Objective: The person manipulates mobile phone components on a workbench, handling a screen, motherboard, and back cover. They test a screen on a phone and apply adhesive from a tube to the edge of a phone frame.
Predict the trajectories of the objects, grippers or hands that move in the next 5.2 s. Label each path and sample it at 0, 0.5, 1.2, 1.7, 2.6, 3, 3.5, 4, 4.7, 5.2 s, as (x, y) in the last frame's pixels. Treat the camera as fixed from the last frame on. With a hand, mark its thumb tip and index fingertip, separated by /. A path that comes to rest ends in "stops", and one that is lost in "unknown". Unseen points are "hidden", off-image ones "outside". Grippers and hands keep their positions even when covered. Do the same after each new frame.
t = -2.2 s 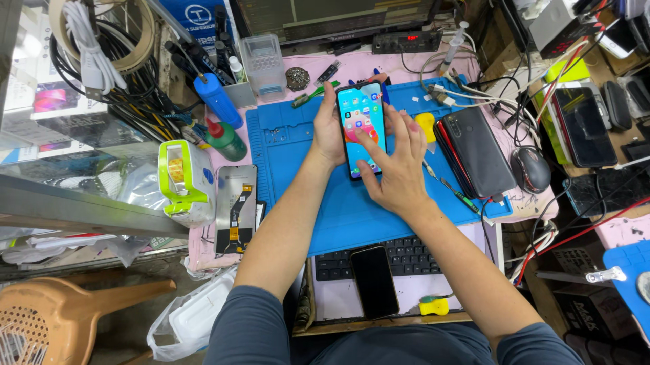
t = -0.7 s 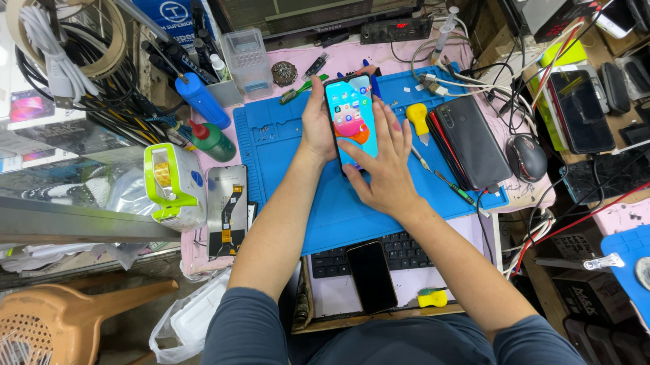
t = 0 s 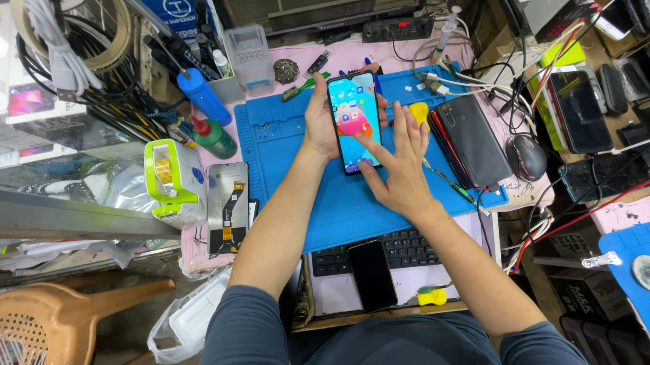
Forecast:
left hand: (312, 73)/(374, 68) (312, 73)/(374, 69) (314, 73)/(374, 69) (316, 73)/(376, 70) (314, 74)/(375, 70) (316, 72)/(375, 70) (315, 75)/(376, 70) (325, 77)/(374, 81) stops
right hand: (361, 163)/(356, 136) (363, 153)/(363, 128) (369, 148)/(369, 116) (362, 144)/(359, 118) (368, 165)/(363, 142) (357, 172)/(353, 152) (363, 190)/(358, 173) (362, 115)/(356, 96) (360, 113)/(350, 97) (374, 160)/(364, 142)

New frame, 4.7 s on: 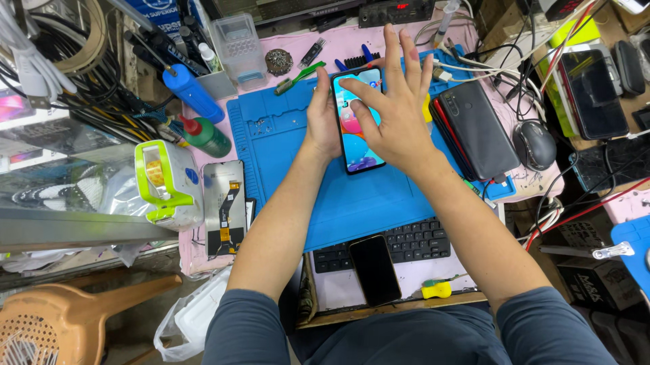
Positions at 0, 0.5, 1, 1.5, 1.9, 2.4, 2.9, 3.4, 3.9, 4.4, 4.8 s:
left hand: (317, 67)/(368, 67) (316, 62)/(382, 59) (314, 62)/(380, 57) (316, 65)/(379, 62) (315, 64)/(382, 60) (319, 66)/(380, 64) (314, 68)/(374, 64) (314, 64)/(379, 61) stops
right hand: (356, 104)/(345, 87) (372, 153)/(362, 135) (379, 174)/(370, 160) (378, 109)/(371, 90) (390, 170)/(382, 153) (361, 150)/(349, 133) (358, 161)/(345, 143) (358, 165)/(347, 144) (358, 155)/(348, 134) (368, 138)/(363, 115) (384, 140)/(378, 118)

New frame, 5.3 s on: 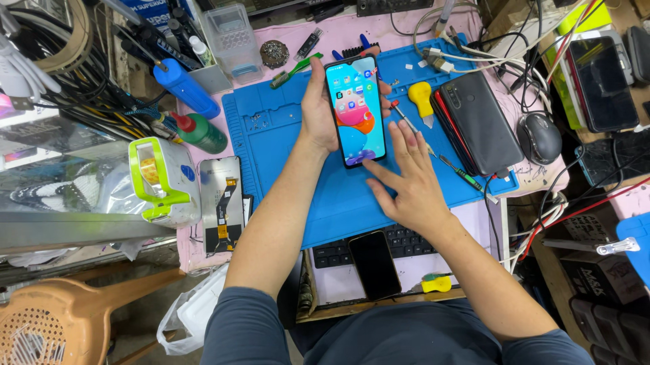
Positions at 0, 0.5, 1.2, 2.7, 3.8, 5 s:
phone display panel with silver back: (356, 112) (356, 111) (360, 114) (422, 151) (414, 155) (406, 175)
black phone frame: (356, 114) (356, 113) (360, 116) (414, 153) (363, 163) (323, 191)
left hand: (307, 58)/(375, 50) (309, 58)/(376, 51) (315, 58)/(383, 55) (447, 191)/(451, 120) (358, 189)/(343, 122) (313, 226)/(307, 166)
right hand: (370, 183)/(365, 164) (365, 191)/(356, 168) (381, 166)/(378, 148) (376, 177)/(388, 140) (396, 200)/(404, 131) (389, 219)/(393, 149)

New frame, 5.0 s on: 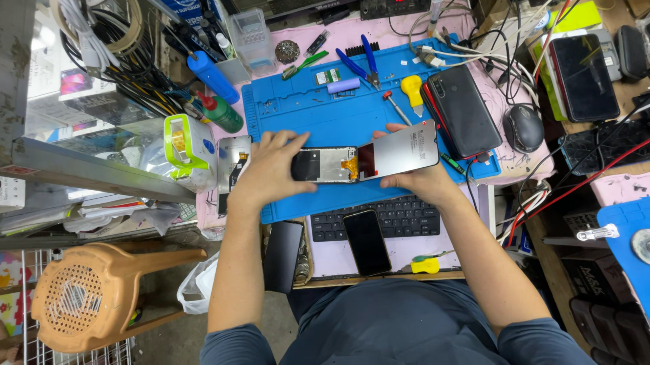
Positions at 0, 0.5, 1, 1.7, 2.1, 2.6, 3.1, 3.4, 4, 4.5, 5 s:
phone display panel with silver back: (398, 151) (401, 149) (397, 154) (393, 161) (392, 161) (383, 154) (383, 154) (409, 156) stops
black phone frame: (323, 165) (305, 165) stops
left hand: (311, 194)/(309, 140) (376, 187)/(372, 144) (373, 191)/(368, 147) (371, 193)/(366, 146) (370, 195)/(365, 146) (436, 175)/(440, 159) (435, 163)/(429, 165) (425, 173)/(419, 138) (415, 182)/(410, 139) stops
right hand: (380, 188)/(388, 127) (416, 172)/(418, 135) (459, 176)/(467, 156) (453, 165)/(458, 166) (454, 165)/(458, 164) (457, 174)/(459, 169) (448, 177)/(456, 157) (455, 171)/(453, 151) (441, 176)/(430, 149) (437, 177)/(428, 148) (438, 170)/(429, 144)

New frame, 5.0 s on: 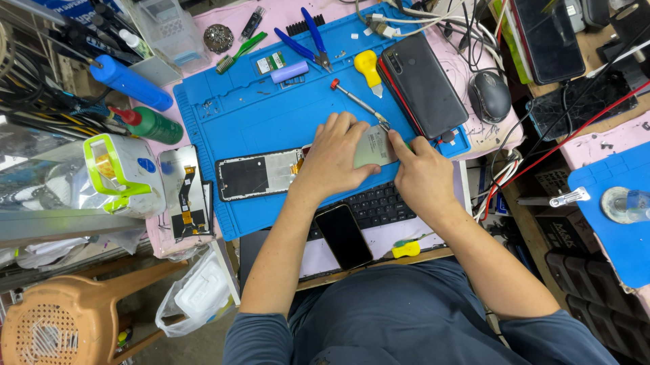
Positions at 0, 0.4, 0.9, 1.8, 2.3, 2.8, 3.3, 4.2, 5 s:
phone display panel with silver back: (366, 149) (365, 150) (365, 151) (362, 153) (362, 153) (362, 153) (362, 153) (351, 158) (354, 156)
green-handled craft knife: (405, 146) (406, 148) (409, 150) (400, 138) (412, 140) (415, 139) (403, 159) (364, 180) (367, 182)
silver screwdriver with red cap: (357, 101) (357, 101) (357, 101) (369, 100) (365, 91) (354, 99) (341, 103) stops
left hand: (378, 175)/(367, 127) (377, 175)/(367, 128) (378, 176)/(368, 129) (360, 104)/(356, 99) (358, 93)/(357, 91) (376, 112)/(375, 113) (321, 98)/(327, 66) (331, 193)/(318, 149) (333, 191)/(317, 148)
right hand: (404, 158)/(390, 131) (404, 163)/(389, 135) (408, 164)/(393, 138) (410, 152)/(395, 128) (417, 155)/(404, 131) (427, 162)/(417, 136) (413, 169)/(405, 151) (373, 193)/(342, 178) (373, 192)/(345, 176)

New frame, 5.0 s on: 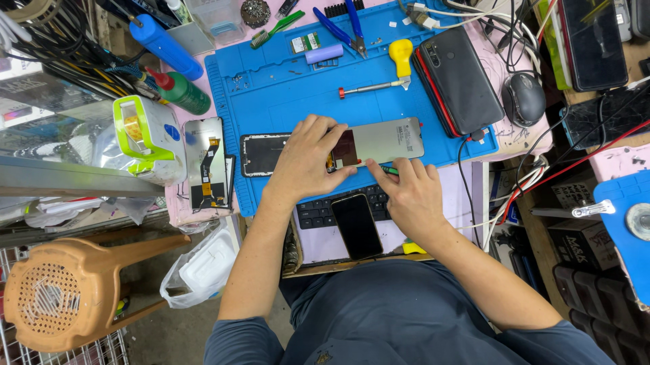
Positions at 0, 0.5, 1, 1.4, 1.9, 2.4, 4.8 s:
green-handled craft knife: (389, 169) (383, 167) (400, 145) (387, 205) (394, 233) (326, 223) (274, 70)
small protective film with red tab: (360, 161) (353, 156) (360, 122) (358, 198) (330, 246) hidden hidden
left hand: (354, 175)/(343, 130) (353, 174)/(345, 130) (352, 179)/(345, 127) (355, 209)/(366, 180) (323, 253)/(332, 240) (306, 231)/(312, 228) (244, 244)/(246, 235)
right hand: (394, 180)/(368, 161) (393, 184)/(358, 155) (403, 163)/(373, 127) (404, 218)/(370, 195) (403, 239)/(392, 223) (394, 228)/(391, 221) unknown

